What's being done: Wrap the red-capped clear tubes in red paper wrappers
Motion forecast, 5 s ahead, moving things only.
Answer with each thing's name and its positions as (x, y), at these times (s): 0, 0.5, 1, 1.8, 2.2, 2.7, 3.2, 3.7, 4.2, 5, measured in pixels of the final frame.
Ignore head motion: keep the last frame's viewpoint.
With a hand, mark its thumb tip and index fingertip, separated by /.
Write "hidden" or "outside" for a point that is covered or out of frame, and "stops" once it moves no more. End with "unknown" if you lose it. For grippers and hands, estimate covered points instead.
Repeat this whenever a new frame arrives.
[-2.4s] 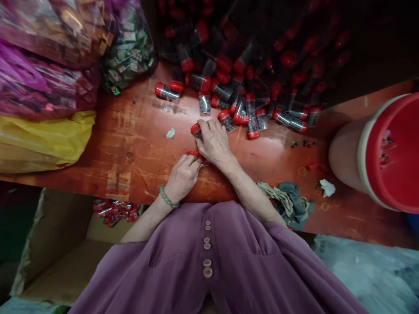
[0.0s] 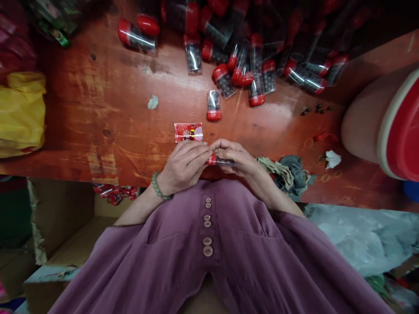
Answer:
red-capped clear tube: (221, 160) (210, 151) (204, 146) (205, 138) (205, 139) (206, 141) (210, 145) (222, 147) (245, 150) (226, 153)
red printed wrapper: (207, 157) (180, 140) (173, 131) (175, 120) (181, 121) (189, 120) (198, 125) (214, 126) (241, 133) (219, 143)
left hand: (207, 165)/(217, 154) (197, 146)/(198, 144) (194, 135)/(194, 131) (193, 127)/(197, 125) (195, 130)/(198, 123) (202, 130)/(202, 131) (193, 142)/(202, 144) (220, 158)/(222, 146) (250, 148)/(246, 153) (228, 157)/(224, 150)
right hand: (215, 155)/(211, 151) (203, 156)/(202, 144) (203, 153)/(201, 144) (199, 144)/(201, 135) (200, 145)/(203, 138) (207, 144)/(205, 140) (215, 154)/(215, 145) (232, 154)/(227, 146) (249, 155)/(242, 152) (226, 163)/(223, 146)

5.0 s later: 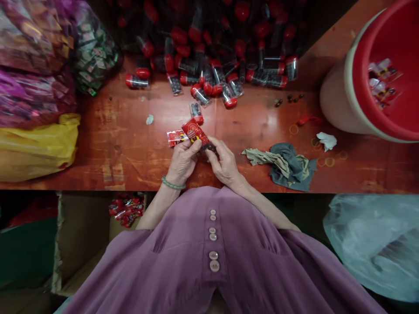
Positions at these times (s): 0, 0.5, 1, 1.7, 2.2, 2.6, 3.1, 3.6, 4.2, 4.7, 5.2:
red-capped clear tube: (206, 142) (204, 150) (217, 157) (203, 151) (199, 148) (199, 142) (197, 140) (192, 136) (194, 138) stops
red printed wrapper: (196, 133) (194, 142) (208, 148) (190, 143) (185, 141) (189, 130) (191, 129) (187, 128) (185, 132) (189, 133) (181, 130)
left hand: (203, 141)/(203, 140) (203, 149)/(202, 146) (217, 160)/(213, 153) (200, 150)/(203, 144) (196, 147)/(199, 143) (192, 143)/(200, 134) (197, 140)/(202, 146) (192, 132)/(195, 136) (198, 131)/(204, 136) (198, 137)/(203, 139) (192, 131)/(199, 135)
right hand: (207, 151)/(202, 137) (205, 159)/(202, 145) (215, 167)/(215, 153) (204, 158)/(203, 156) (199, 157)/(200, 152) (201, 146)/(201, 146) (203, 141)/(201, 147) (193, 150)/(196, 153) (195, 146)/(198, 158) (193, 147)/(198, 156) (195, 146)/(194, 147)

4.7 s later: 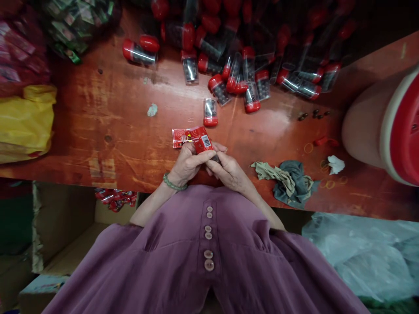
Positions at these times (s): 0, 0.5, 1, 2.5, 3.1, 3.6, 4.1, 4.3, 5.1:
red-capped clear tube: (209, 150) (209, 150) (205, 153) (203, 143) (185, 155) (112, 209) hidden hidden hidden
red printed wrapper: (202, 141) (194, 136) (189, 139) (195, 139) (182, 152) (112, 209) hidden hidden hidden
red-capped clear tube: (210, 113) (210, 113) (210, 113) (210, 113) (210, 113) (210, 113) (210, 113) (210, 113) (226, 124)
red printed wrapper: (182, 137) (182, 137) (182, 137) (182, 137) (182, 137) (182, 137) (185, 131) (193, 133) (187, 133)
left hand: (215, 152)/(218, 152) (209, 144)/(214, 146) (197, 143)/(203, 140) (203, 143)/(205, 146) (189, 158)/(194, 149) (119, 215)/(117, 213) (186, 147)/(193, 134) (185, 145)/(197, 138) (186, 139)/(190, 143)
right hand: (205, 160)/(208, 168) (207, 159)/(205, 158) (202, 158)/(201, 157) (199, 151)/(201, 150) (188, 163)/(189, 161) (189, 153)/(187, 140) (192, 144)/(187, 143) (196, 144)/(192, 142) (218, 128)/(219, 111)

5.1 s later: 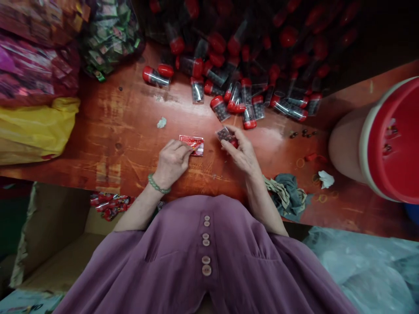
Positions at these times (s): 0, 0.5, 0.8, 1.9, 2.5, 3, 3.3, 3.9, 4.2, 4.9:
red-capped clear tube: (227, 138) (232, 152) (230, 157) (218, 164) (217, 162) (216, 161) (212, 159) (211, 159) (213, 160) (206, 160)
red printed wrapper: (191, 144) (192, 144) (201, 164) (203, 169) (200, 169) (198, 162) (192, 154) (194, 152) (197, 150) (190, 149)
left hand: (191, 149)/(193, 152) (195, 156)/(199, 156) (202, 166)/(201, 167) (211, 173)/(211, 169) (210, 179)/(209, 164) (198, 164)/(201, 167) (200, 157)/(197, 161) (206, 158)/(203, 157) (204, 156)/(204, 157) (198, 155)/(202, 150)
right hand: (220, 141)/(221, 127) (227, 155)/(236, 138) (224, 163)/(234, 150) (215, 165)/(218, 161) (212, 162)/(218, 157) (214, 158)/(221, 156) (209, 161)/(216, 160) (205, 164)/(203, 150) (205, 166)/(208, 155) (198, 164)/(203, 156)

